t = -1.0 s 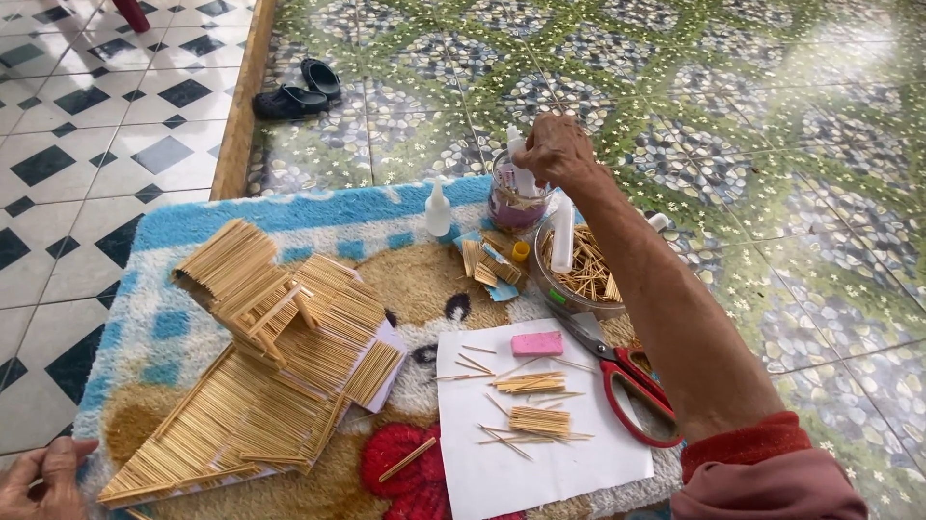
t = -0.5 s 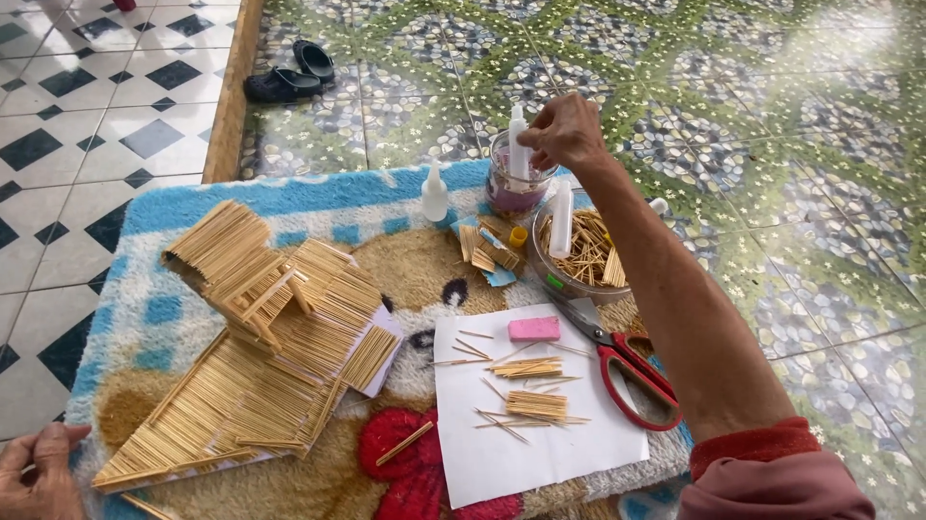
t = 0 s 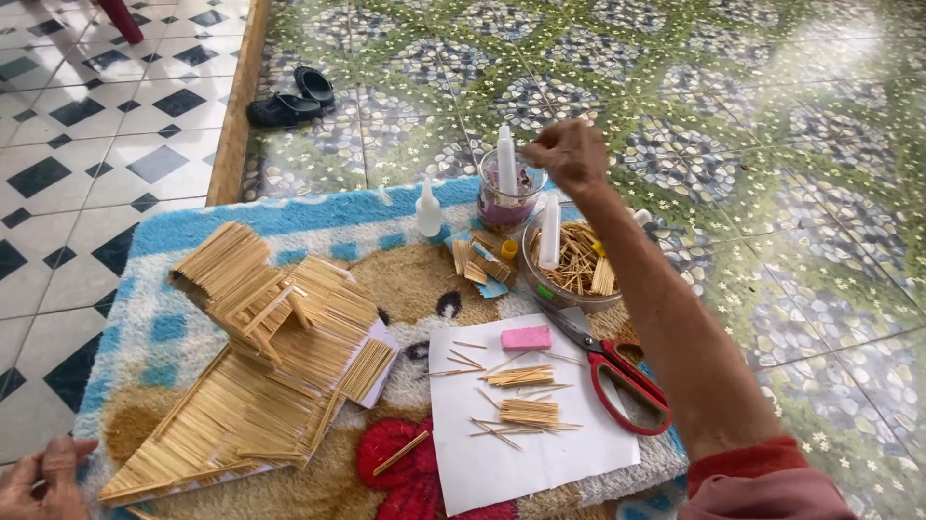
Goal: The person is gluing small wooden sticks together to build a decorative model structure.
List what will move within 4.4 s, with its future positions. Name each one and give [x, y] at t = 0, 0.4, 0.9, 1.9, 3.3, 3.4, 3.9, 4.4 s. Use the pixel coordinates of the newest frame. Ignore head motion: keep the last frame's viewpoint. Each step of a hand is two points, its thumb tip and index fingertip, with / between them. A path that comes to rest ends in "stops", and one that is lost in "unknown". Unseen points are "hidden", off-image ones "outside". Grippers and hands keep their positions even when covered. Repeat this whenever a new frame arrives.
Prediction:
translucent white glue bottle: [550, 233] [550, 233] [581, 215] [537, 232] [551, 241] [551, 241] [551, 241] hidden
glue tube with yellow cap: [602, 244] [602, 244] [602, 244] [602, 244] [612, 233] [609, 220] [572, 281] [459, 314]
right hand: [529, 149]/[534, 153] [555, 209]/[568, 211] [574, 206]/[592, 179] [536, 237]/[538, 220] [618, 224]/[625, 221] [616, 222]/[622, 210] [583, 257]/[573, 235] [522, 266]/[517, 244]

